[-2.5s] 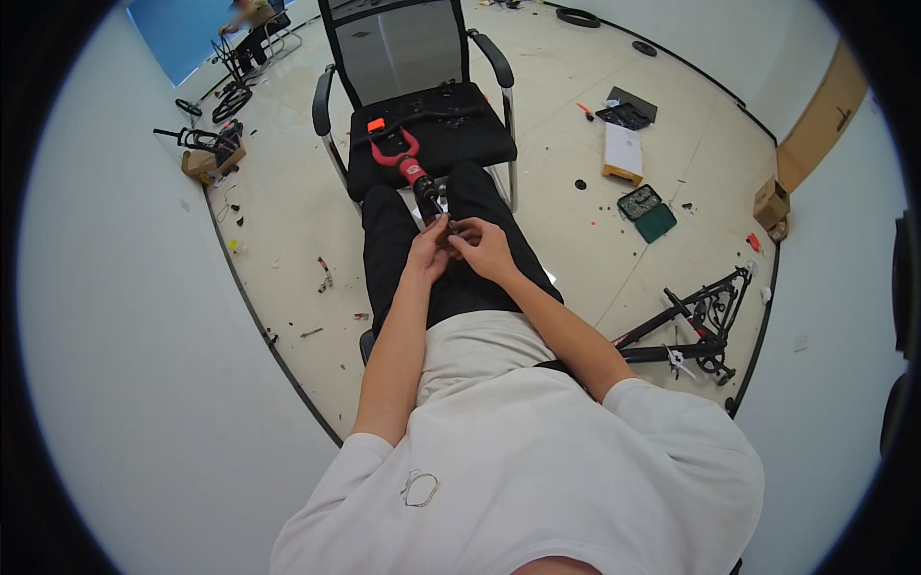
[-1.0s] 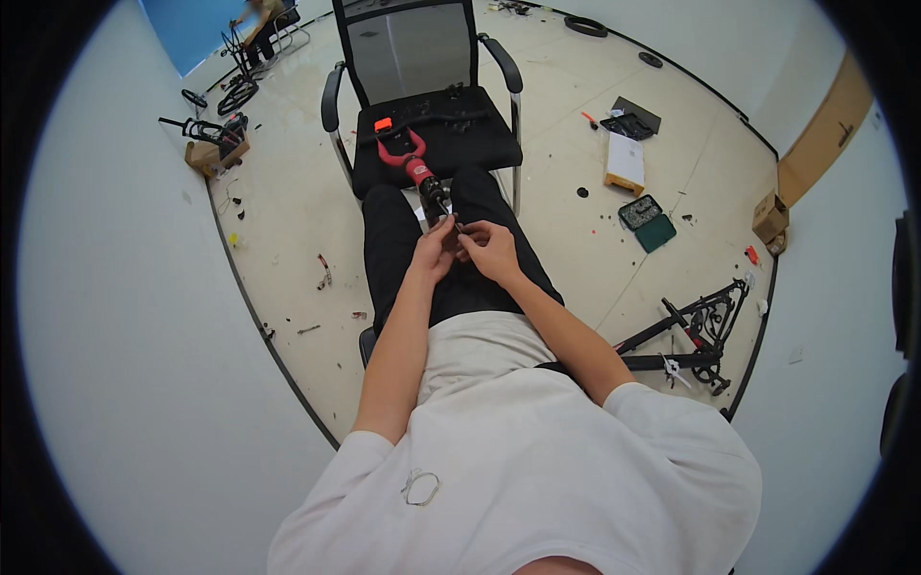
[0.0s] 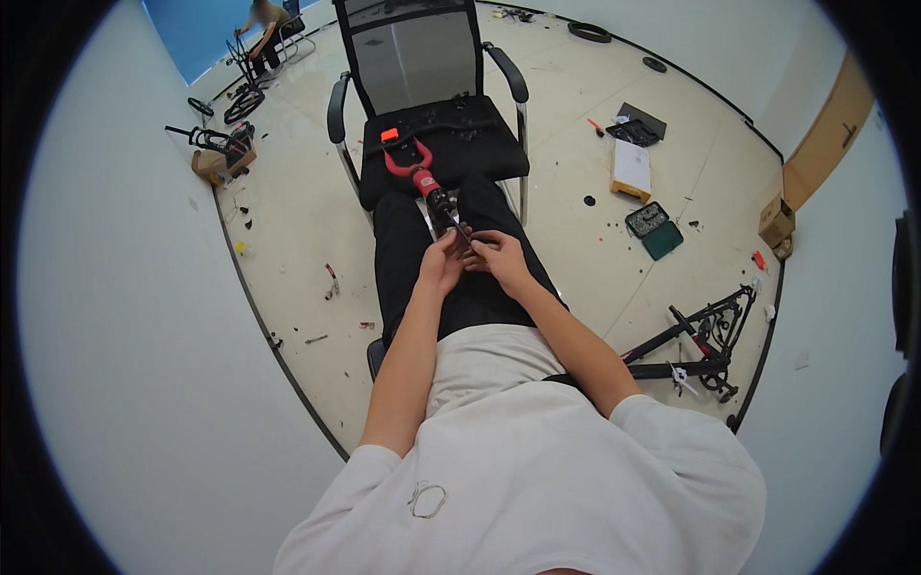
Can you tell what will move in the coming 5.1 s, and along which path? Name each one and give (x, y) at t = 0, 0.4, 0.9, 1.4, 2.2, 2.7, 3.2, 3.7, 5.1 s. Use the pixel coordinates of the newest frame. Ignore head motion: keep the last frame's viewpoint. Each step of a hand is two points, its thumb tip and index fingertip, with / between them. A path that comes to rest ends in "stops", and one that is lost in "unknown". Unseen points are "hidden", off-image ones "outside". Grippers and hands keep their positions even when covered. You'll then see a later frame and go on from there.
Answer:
right hand: (476, 242)/(470, 237) (474, 249)/(468, 240) (474, 242)/(464, 244) (476, 240)/(468, 244) (473, 237)/(462, 255) (470, 248)/(474, 238) (469, 240)/(460, 243) (467, 250)/(469, 242) (472, 249)/(471, 250)

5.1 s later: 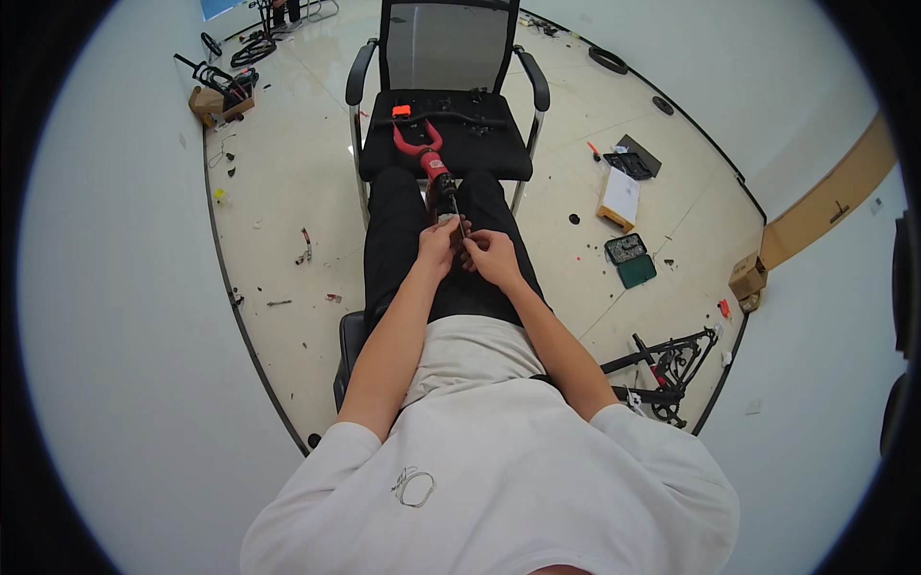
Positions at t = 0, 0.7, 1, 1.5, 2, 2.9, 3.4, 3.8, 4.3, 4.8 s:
right hand: (467, 241)/(465, 242) (464, 235)/(452, 236) (467, 227)/(461, 228) (464, 223)/(454, 226) (460, 220)/(454, 226) (468, 221)/(452, 232) (472, 231)/(461, 237) (467, 233)/(463, 238) (463, 237)/(458, 238) (462, 243)/(467, 235)

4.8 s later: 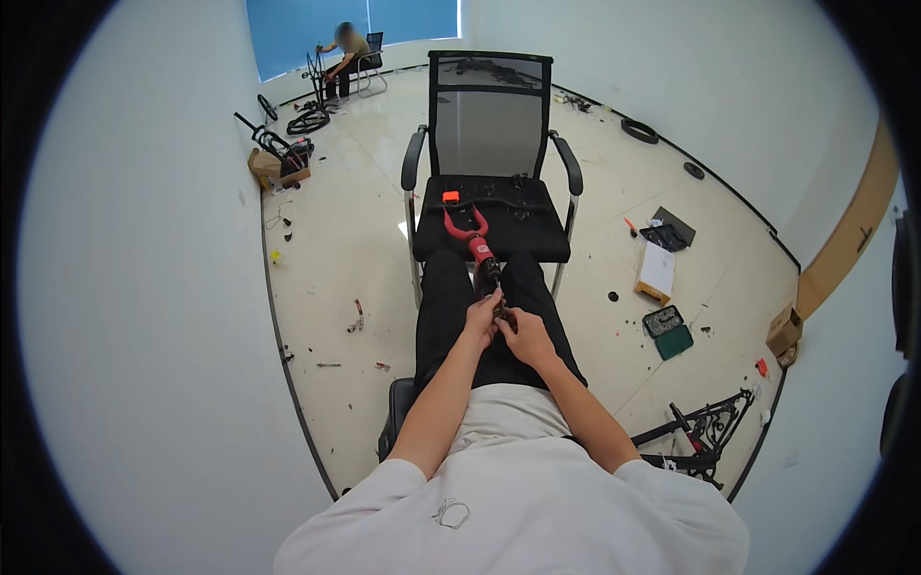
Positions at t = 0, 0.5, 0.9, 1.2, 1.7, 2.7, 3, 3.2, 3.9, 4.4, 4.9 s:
black hex key: (501, 300) (500, 303) (499, 301) (499, 301) (503, 301) (503, 306) (504, 304) (509, 307) (509, 303) (472, 295) (461, 290)
left hand: (499, 290)/(502, 297) (496, 295)/(505, 295) (499, 295)/(500, 299) (498, 293)/(500, 298) (500, 294)/(508, 294) (498, 293)/(502, 299) (497, 295)/(502, 302) (499, 292)/(506, 296) (486, 292)/(492, 296) (466, 289)/(469, 294) (458, 283)/(461, 289)
right hand: (504, 320)/(509, 313) (510, 313)/(501, 317) (508, 331)/(509, 316) (507, 325)/(506, 314) (515, 313)/(507, 308) (517, 310)/(506, 314) (513, 310)/(501, 320) (521, 308)/(507, 315) (524, 309)/(513, 322) (496, 290)/(489, 304) (488, 283)/(482, 296)

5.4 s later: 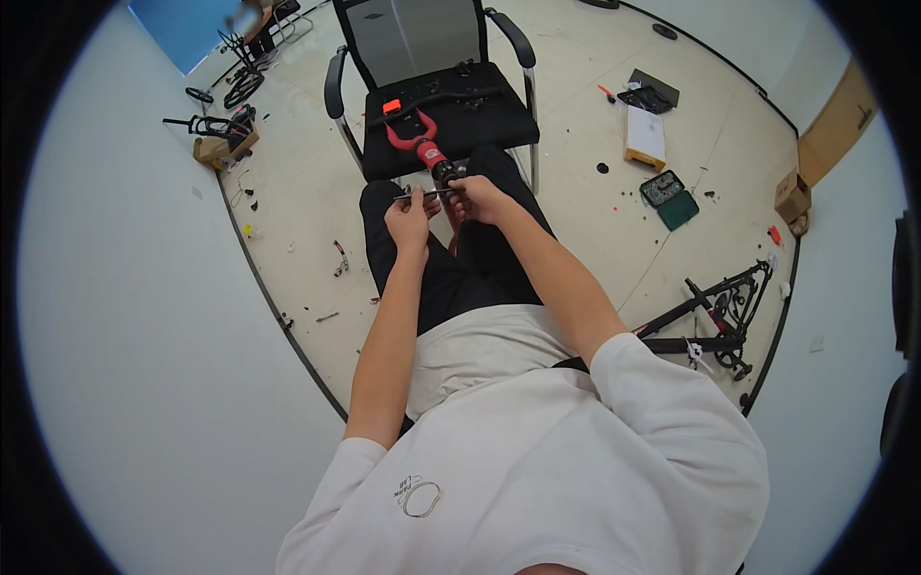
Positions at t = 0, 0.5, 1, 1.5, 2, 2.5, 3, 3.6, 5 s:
black hex key: (423, 194) (427, 185) (419, 183) (420, 195) (450, 172) (450, 168) (449, 165) (448, 182) (442, 199)
left hand: (417, 188)/(423, 195) (433, 169)/(430, 182) (420, 174)/(422, 185) (413, 186)/(420, 197) (442, 151)/(430, 158) (457, 160)/(449, 153) (449, 170)/(443, 163) (459, 200)/(452, 209) (462, 205)/(458, 201)
right hand: (450, 182)/(449, 194) (449, 184)/(452, 193) (447, 181)/(449, 191) (446, 180)/(449, 194) (455, 174)/(455, 182) (443, 181)/(444, 192) (450, 149)/(454, 155) (448, 145)/(447, 160) (433, 169)/(438, 166)

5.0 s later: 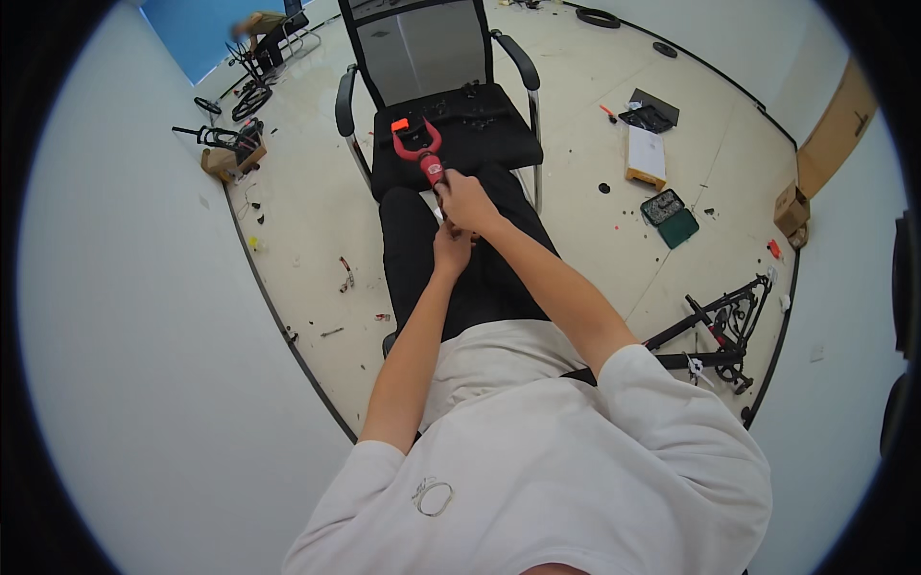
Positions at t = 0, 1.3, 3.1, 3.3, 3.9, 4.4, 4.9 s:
black hex key: (449, 217) (478, 223) (488, 195) (481, 193) (481, 201) stops
red bicycle frame with fork: (433, 170) (433, 170) (439, 180) (435, 183) (441, 185) stops
left hand: (468, 223)/(465, 220) (484, 246)/(480, 244) (461, 216)/(466, 221) (456, 223)/(462, 228) (428, 122)/(446, 119) (435, 122)/(456, 114) (435, 120)/(460, 110)
right hand: (441, 188)/(446, 185) (473, 195)/(468, 205) (505, 172)/(496, 186) (502, 173)/(492, 188) stops

